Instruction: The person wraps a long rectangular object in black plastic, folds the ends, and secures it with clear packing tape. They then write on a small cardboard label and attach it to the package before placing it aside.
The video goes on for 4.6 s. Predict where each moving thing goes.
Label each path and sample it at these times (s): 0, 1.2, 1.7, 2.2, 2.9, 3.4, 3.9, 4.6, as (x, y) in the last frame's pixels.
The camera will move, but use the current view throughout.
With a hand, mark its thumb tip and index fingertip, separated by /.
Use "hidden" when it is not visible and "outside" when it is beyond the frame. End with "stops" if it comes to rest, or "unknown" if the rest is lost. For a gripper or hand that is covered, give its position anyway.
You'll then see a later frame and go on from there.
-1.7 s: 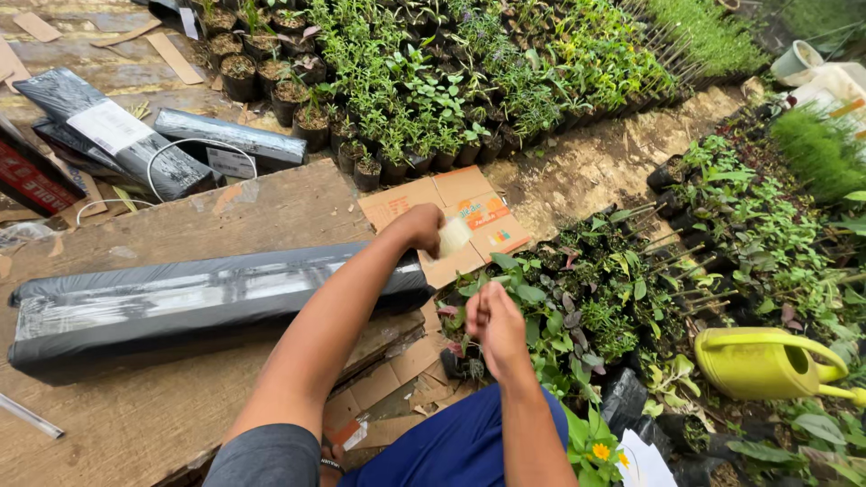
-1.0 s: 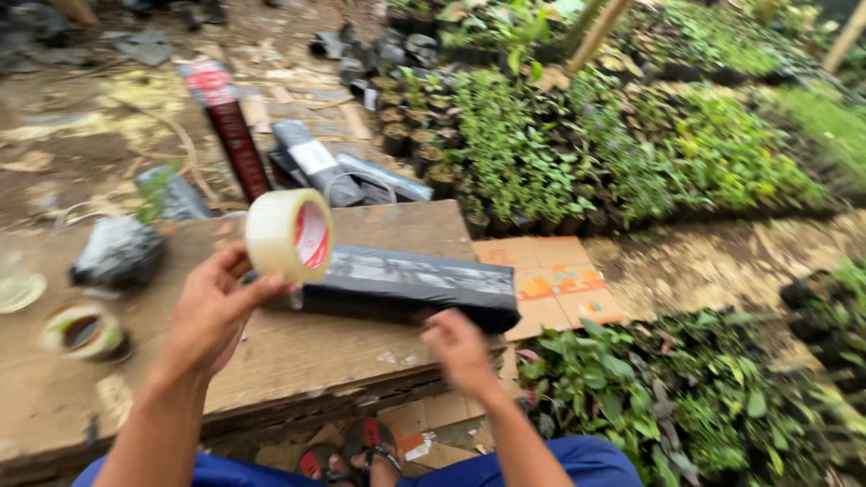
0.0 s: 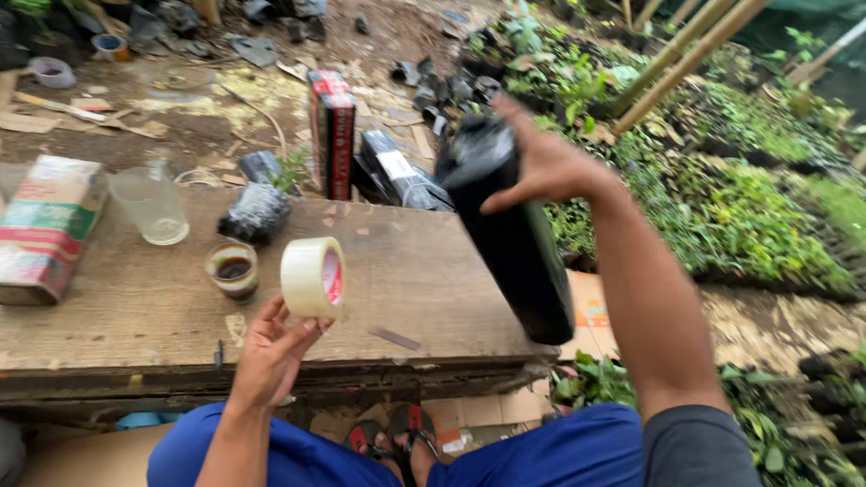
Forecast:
long black plastic-wrapped package: (511, 233) (535, 213) (555, 220) (555, 220) (512, 222) (557, 294) (557, 294) (541, 244)
clear packing tape roll with red and white core: (313, 277) (420, 373) (427, 356) (493, 352) (458, 363) (589, 223) (677, 97) (647, 104)
left hand: (311, 330)/(306, 296) (400, 359)/(410, 286) (406, 320)/(371, 226) (483, 325)/(466, 267) (460, 311)/(429, 254) (594, 132)/(576, 40) (508, 29)/(504, 30) (494, 86)/(487, 81)
right hand: (493, 209)/(503, 99) (652, 51)/(573, 46) (523, 337)/(546, 252) (525, 366)/(526, 318) (594, 113)/(578, 98) (744, 225)/(636, 191) (758, 38)/(685, 56) (724, 67)/(660, 69)

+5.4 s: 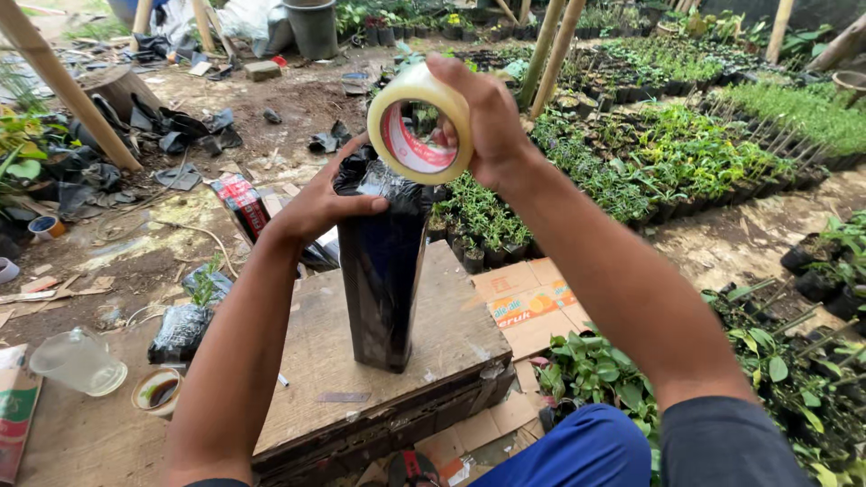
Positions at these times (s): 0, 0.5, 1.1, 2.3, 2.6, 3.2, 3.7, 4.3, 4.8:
long black plastic-wrapped package: (383, 264) (376, 259) (358, 287) (389, 331) (392, 325) (407, 328) stops
clear packing tape roll with red and white core: (421, 126) (458, 213) (396, 250) (310, 307) (312, 300) (338, 300) (526, 286) (548, 307) (554, 321)
left hand: (382, 211)/(370, 139) (353, 221)/(356, 140) (348, 274)/(361, 203) (294, 338)/(277, 299) (301, 332)/(280, 292) (300, 310)/(301, 312) (299, 310)/(299, 318) (300, 303)/(298, 309) (499, 324)/(457, 281)
right hand: (437, 64)/(422, 97) (477, 175)/(457, 191) (430, 211)/(409, 231) (484, 294)/(512, 275) (322, 310)/(329, 270) (343, 310)/(340, 299) (517, 270)/(519, 280) (547, 288)/(546, 301) (553, 302)/(546, 310)

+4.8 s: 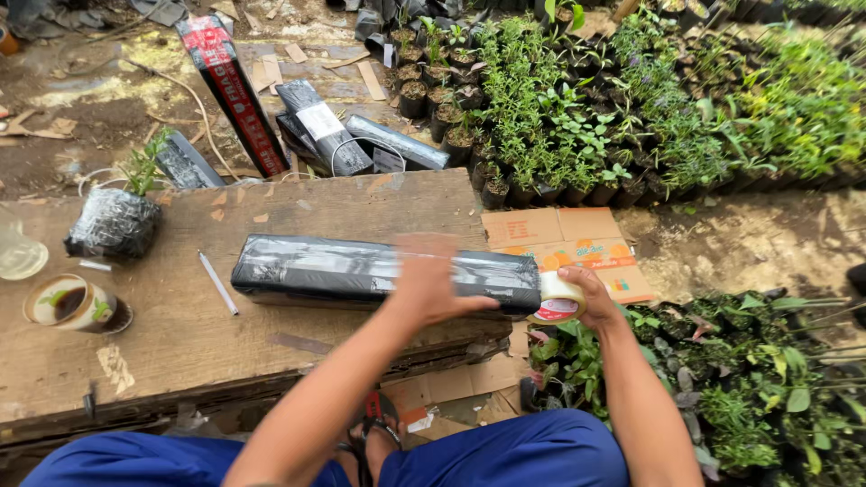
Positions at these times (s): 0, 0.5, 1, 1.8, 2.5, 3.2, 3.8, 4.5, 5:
long black plastic-wrapped package: (386, 276) (372, 269) (395, 296) (360, 304) (289, 332) (310, 242) (359, 278) (363, 282) (379, 274)
clear packing tape roll with red and white core: (558, 296) (584, 278) (460, 87) (571, 168) (444, 234) (285, 219) (263, 249) (261, 247) (280, 246)
left hand: (493, 305)/(453, 237) (535, 318)/(561, 229) (412, 244)/(410, 49) (363, 271)/(370, 43) (284, 264)/(244, 80) (211, 287)/(226, 162) (263, 301)/(219, 247) (262, 298)/(204, 237) (242, 236)/(246, 242)
right hand: (563, 274)/(552, 281) (608, 248)/(575, 250) outside/(476, 49) (665, 35)/(606, 98) (478, 165)/(448, 197) (444, 255)/(430, 270) (485, 253)/(514, 249) (284, 266)/(286, 232) (303, 263)/(289, 234)

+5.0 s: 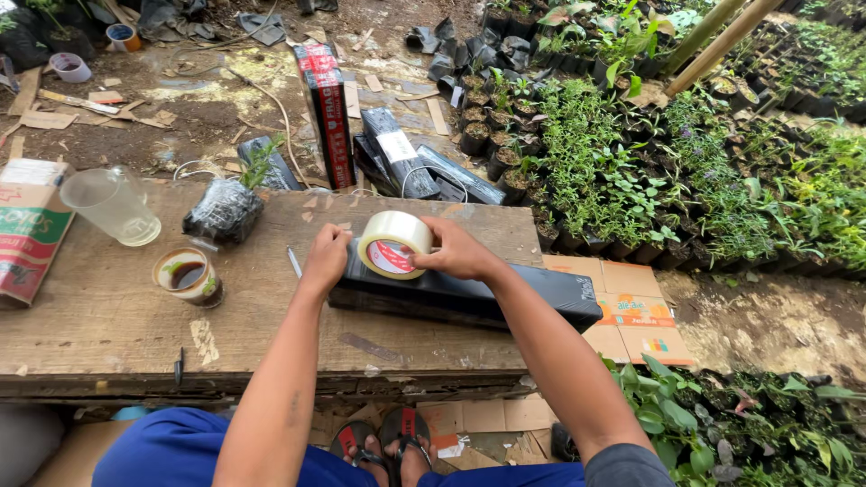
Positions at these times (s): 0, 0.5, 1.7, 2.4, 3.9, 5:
long black plastic-wrapped package: (460, 287) (444, 290) (454, 292) (468, 273) (427, 264) (428, 264)
clear packing tape roll with red and white core: (395, 245) (489, 256) (624, 315) (620, 327) (490, 431) (483, 430)
left hand: (347, 232)/(347, 238) (343, 237)/(339, 247) (361, 234)/(345, 225) (545, 346)/(579, 277) (473, 419)/(513, 363) (466, 419)/(503, 384)
right hand: (414, 264)/(403, 236) (471, 256)/(476, 244) (635, 286)/(623, 295) (633, 291)/(616, 297) (506, 416)/(499, 425) (516, 423)/(500, 412)

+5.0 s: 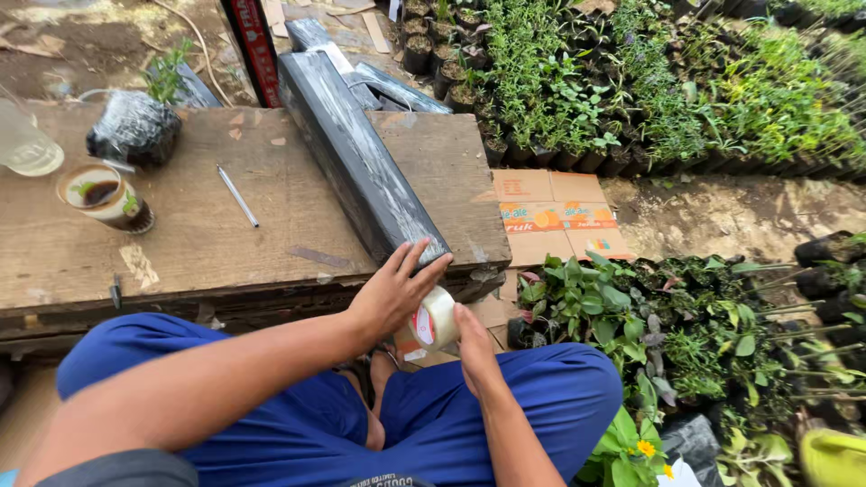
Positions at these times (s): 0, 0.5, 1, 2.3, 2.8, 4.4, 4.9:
long black plastic-wrapped package: (363, 162) (355, 169) (355, 169) (355, 169) (355, 169) (219, 25) (386, 273)
clear packing tape roll with red and white core: (433, 319) (420, 337) (427, 318) (412, 353) (193, 257) (192, 268) (192, 268)
flat rusty cutter blade: (318, 256) (318, 256) (290, 256) (472, 281) (453, 287) hidden hidden
left hand: (412, 304)/(444, 268) (436, 355)/(436, 306) (439, 348)/(432, 304) (414, 380)/(413, 337) (242, 279)/(253, 238) outside (147, 360)/(214, 296)
right hand: (462, 308)/(448, 303) (408, 329)/(420, 309) (286, 257)/(291, 251) (457, 262)/(468, 285) (453, 267)/(466, 291) (479, 227)/(407, 224) (570, 144)/(515, 164)

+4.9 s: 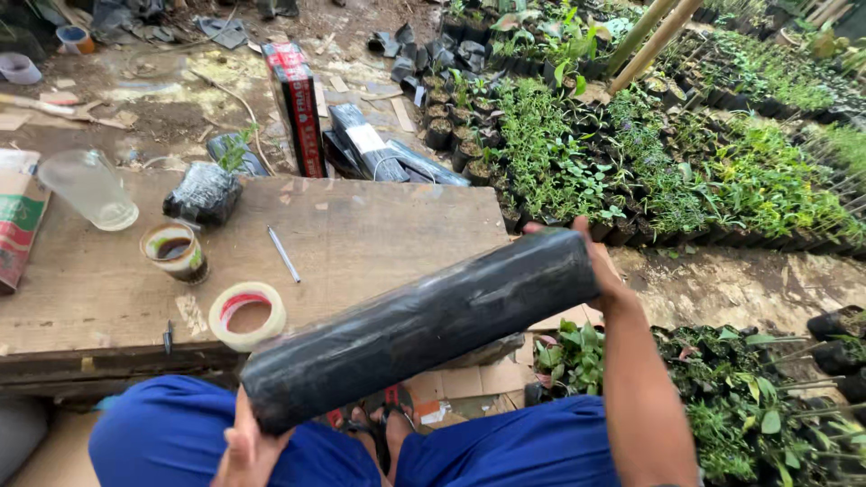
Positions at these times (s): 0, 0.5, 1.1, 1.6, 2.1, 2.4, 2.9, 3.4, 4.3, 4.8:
long black plastic-wrapped package: (422, 325) (397, 342) (404, 351) (429, 348) (426, 330) (397, 273) (402, 299) (370, 264) (368, 257) (368, 257)
left hand: (209, 399)/(260, 343) (172, 450)/(257, 372) (302, 447)/(284, 451) (222, 404)/(324, 385) (381, 428)/(348, 375) (457, 423)/(365, 354) (255, 398)/(323, 345) (299, 376)/(313, 365) outside/(443, 485) outside
right hand: (585, 216)/(535, 230) (534, 231)/(497, 208) (544, 209)/(511, 242) (567, 223)/(533, 229) (463, 185)/(442, 178) (387, 318)/(432, 215) (443, 311)/(362, 284) (391, 259)/(326, 250) (548, 288)/(555, 272) (544, 379)/(541, 382)

